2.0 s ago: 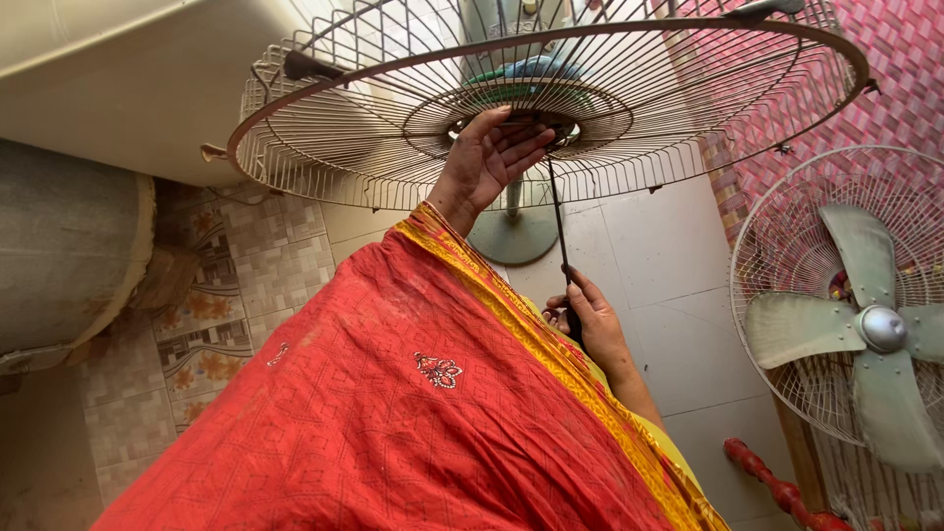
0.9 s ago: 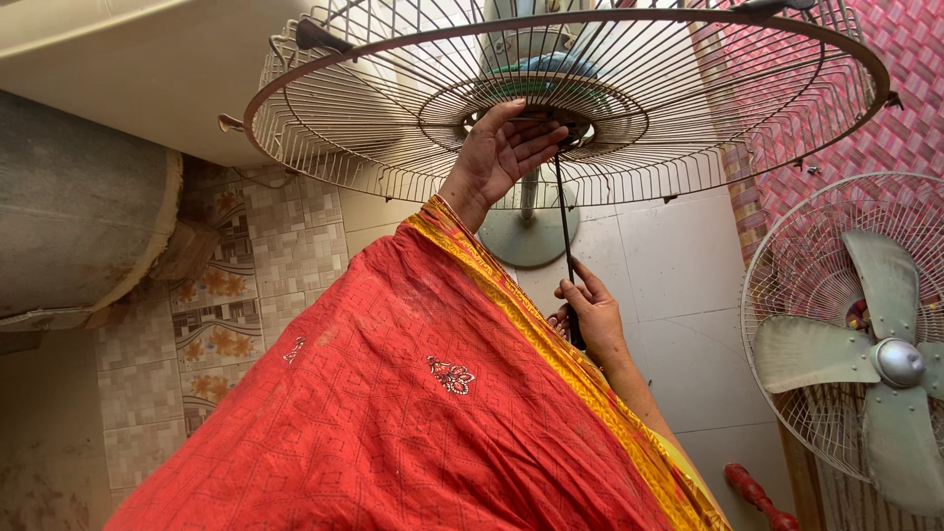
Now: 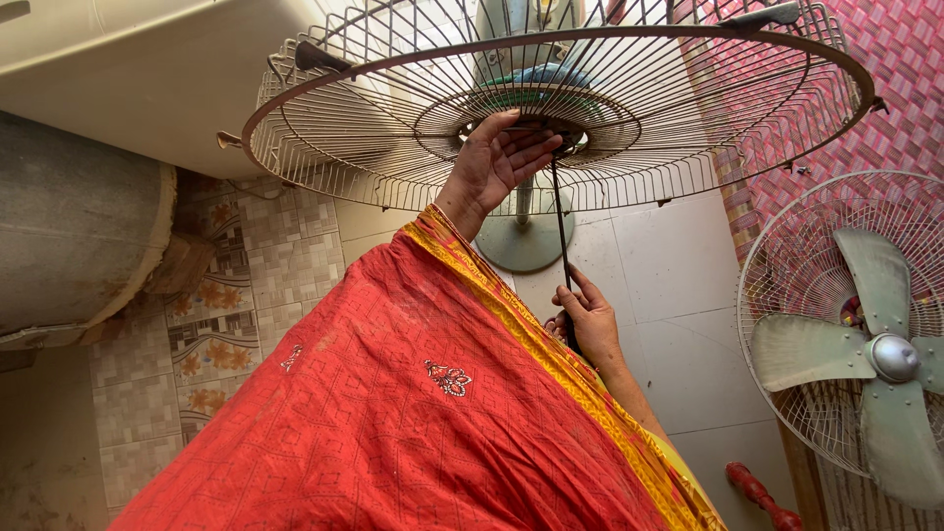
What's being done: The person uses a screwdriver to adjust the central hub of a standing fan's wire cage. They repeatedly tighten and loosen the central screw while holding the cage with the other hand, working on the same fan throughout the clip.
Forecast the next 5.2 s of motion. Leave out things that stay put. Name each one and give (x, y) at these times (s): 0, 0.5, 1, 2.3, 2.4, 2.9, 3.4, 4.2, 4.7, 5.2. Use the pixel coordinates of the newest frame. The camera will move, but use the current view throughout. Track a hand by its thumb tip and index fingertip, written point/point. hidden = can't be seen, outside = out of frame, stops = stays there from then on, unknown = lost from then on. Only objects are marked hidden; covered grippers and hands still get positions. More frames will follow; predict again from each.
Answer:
black-handled screwdriver: (566, 271) (562, 270) (560, 268) (560, 268) (562, 265) (578, 254) (570, 253) (563, 266) stops
right hand: (562, 290)/(566, 267) (569, 285)/(553, 274) (566, 279)/(550, 279) (565, 265)/(549, 262) (564, 263)/(551, 262) (576, 260)/(577, 257) (570, 260)/(566, 257) (566, 263)/(556, 256) stops

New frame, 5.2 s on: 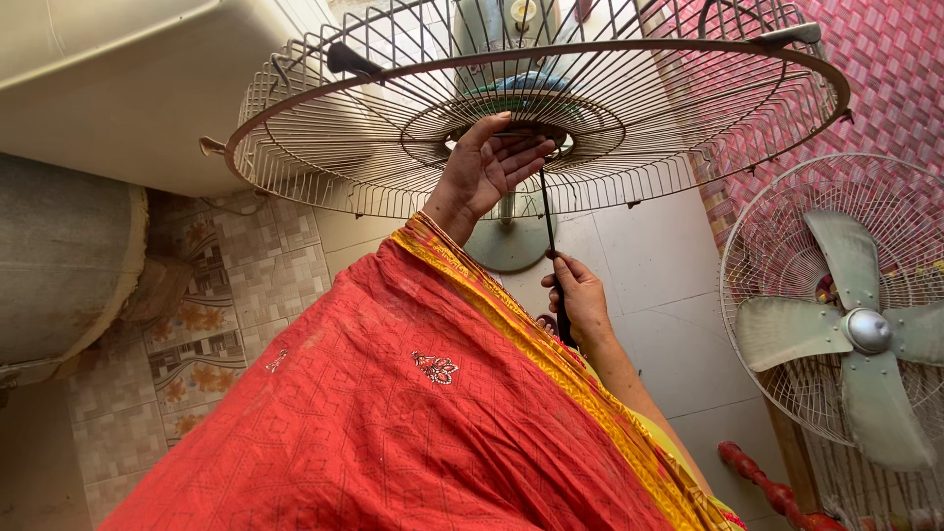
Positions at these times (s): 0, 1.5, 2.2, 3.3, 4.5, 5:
black-handled screwdriver: (555, 263) (556, 267) (587, 257) (594, 254) (564, 262) (583, 249)
right hand: (558, 263)/(548, 256) (558, 256)/(544, 257) (577, 247)/(582, 247) (580, 242)/(585, 242) (563, 238)/(557, 241) (568, 234)/(573, 236)

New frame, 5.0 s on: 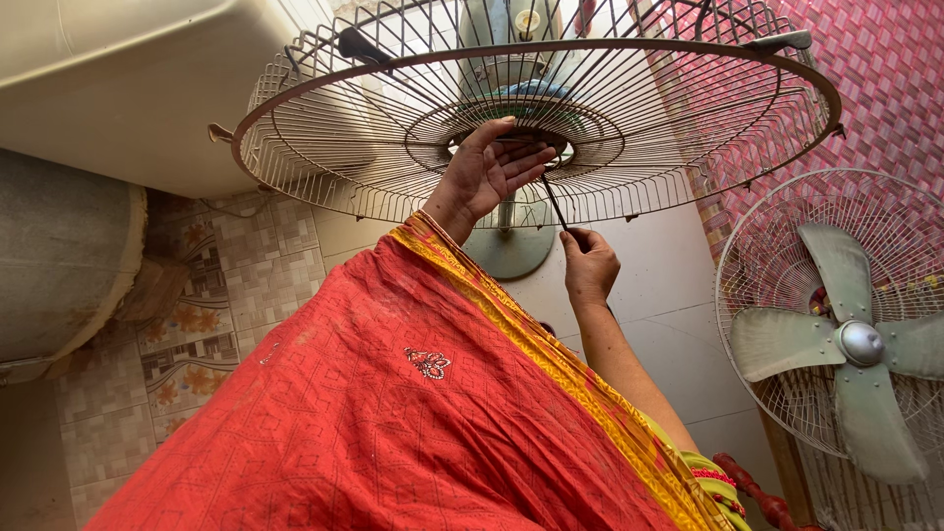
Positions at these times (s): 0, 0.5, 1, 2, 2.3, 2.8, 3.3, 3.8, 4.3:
black-handled screwdriver: (578, 248) (567, 251) (557, 238) (530, 214) (542, 231) (562, 256) (548, 271) (614, 194) (624, 194)
right hand: (563, 233)/(569, 235) (556, 238)/(560, 240) (550, 207)/(542, 210) (538, 176)/(537, 185) (552, 195)/(533, 204) (576, 240)/(558, 235) (554, 250)/(547, 246) (639, 174)/(607, 169) (656, 150)/(626, 165)

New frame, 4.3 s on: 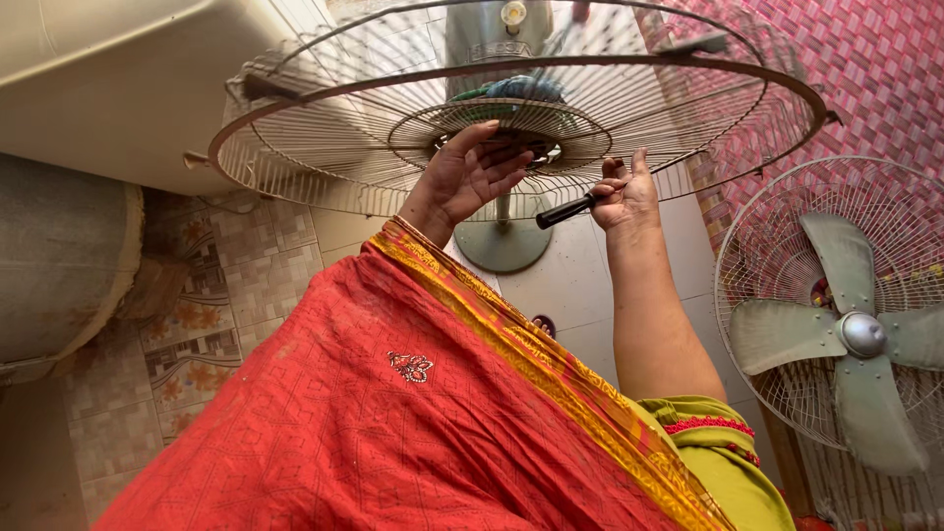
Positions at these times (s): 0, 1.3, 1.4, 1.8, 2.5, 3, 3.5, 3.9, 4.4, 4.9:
black-handled screwdriver: (617, 190) (575, 237) (566, 243) (566, 251) (549, 245) (550, 246) (550, 247) stops
rear wire fan cage with rim clips: (504, 133) (513, 126) (514, 125) (513, 130) (520, 128) stops
right hand: (648, 146)/(618, 161) (581, 224)/(571, 209) (571, 227)/(561, 210) (567, 239)/(562, 221) (548, 237)/(550, 215) (547, 238)/(551, 218) (547, 237)/(549, 221) (549, 245)/(551, 228) stops

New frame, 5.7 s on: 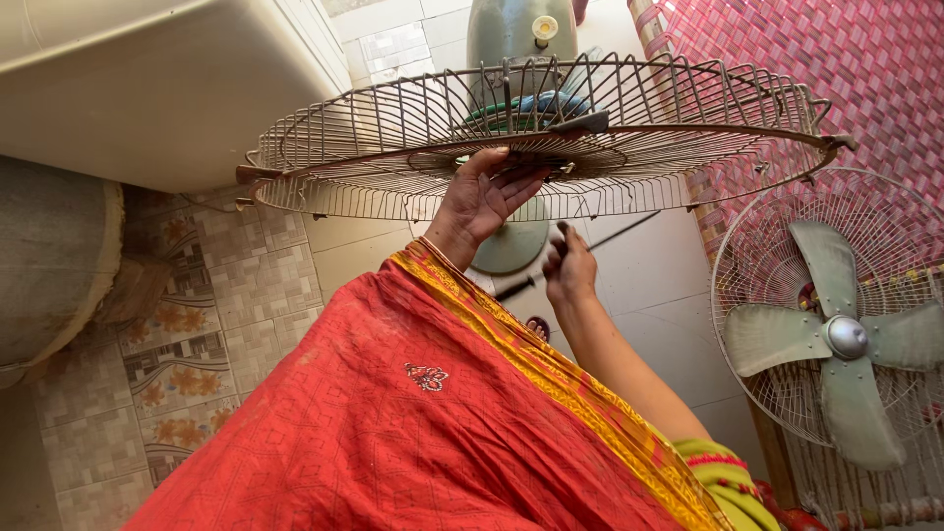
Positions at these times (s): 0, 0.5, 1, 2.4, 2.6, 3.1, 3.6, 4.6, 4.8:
black-handled screwdriver: (575, 255) (551, 215) (566, 247) (648, 296) (652, 295) (664, 296) (651, 288) (633, 296) (631, 316)
rear wire fan cage with rim clips: (527, 150) (525, 155) (528, 156) (530, 178) (538, 175) (554, 160) (585, 141) (610, 120) (625, 120)
left hand: (503, 149)/(522, 149) (506, 154)/(523, 155) (499, 153)/(523, 155) (506, 181)/(513, 185) (517, 178)/(524, 184) (535, 155)/(541, 163) (566, 139)/(573, 146) (600, 123)/(611, 123) (606, 116)/(617, 124)
right hand: (572, 226)/(561, 224) (553, 179)/(550, 181) (566, 217)/(562, 213) (648, 269)/(646, 265) (655, 268)/(653, 263) (665, 266)/(660, 266) (654, 256)/(652, 259) (646, 281)/(644, 276) (637, 302)/(639, 297)

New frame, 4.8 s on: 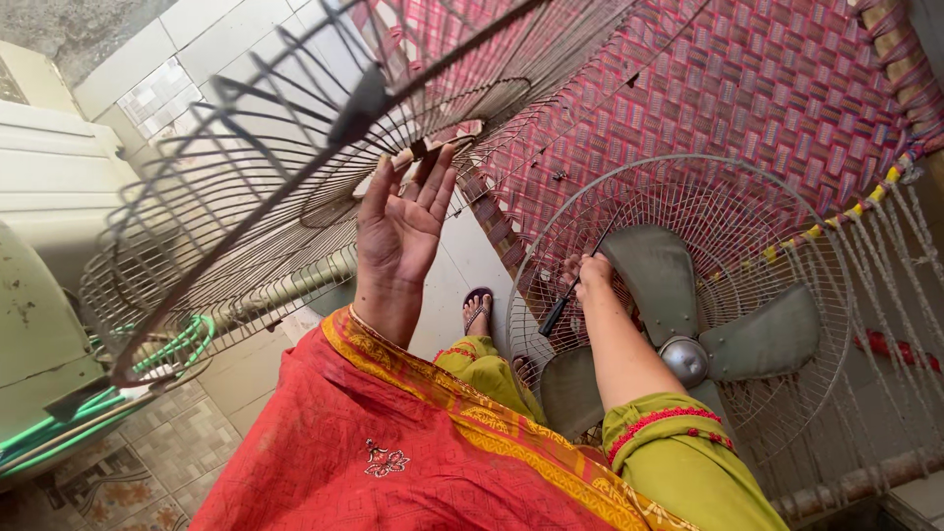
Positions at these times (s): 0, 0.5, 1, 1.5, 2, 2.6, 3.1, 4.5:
black-handled screwdriver: (580, 274) (624, 222) (685, 225) (669, 315) (636, 440) (614, 487) (614, 496) (653, 307)
rear wire fan cage with rim clips: (410, 150) (410, 154) (393, 130) (500, 162) (575, 224) (616, 273) (614, 273) (625, 262)
left hand: (380, 162)/(406, 156) (377, 165)/(410, 156) (370, 141)/(394, 140) (514, 173)/(517, 175) (626, 214)/(614, 229) (659, 260)/(646, 274) (655, 263)/(642, 278) (653, 303)/(650, 281)
right hand: (582, 257)/(582, 251) (640, 181)/(637, 185) (667, 197)/(695, 164) (660, 279)/(663, 270) (627, 404)/(621, 389) (613, 452)/(608, 435) (615, 448)/(601, 442) (661, 298)/(677, 283)

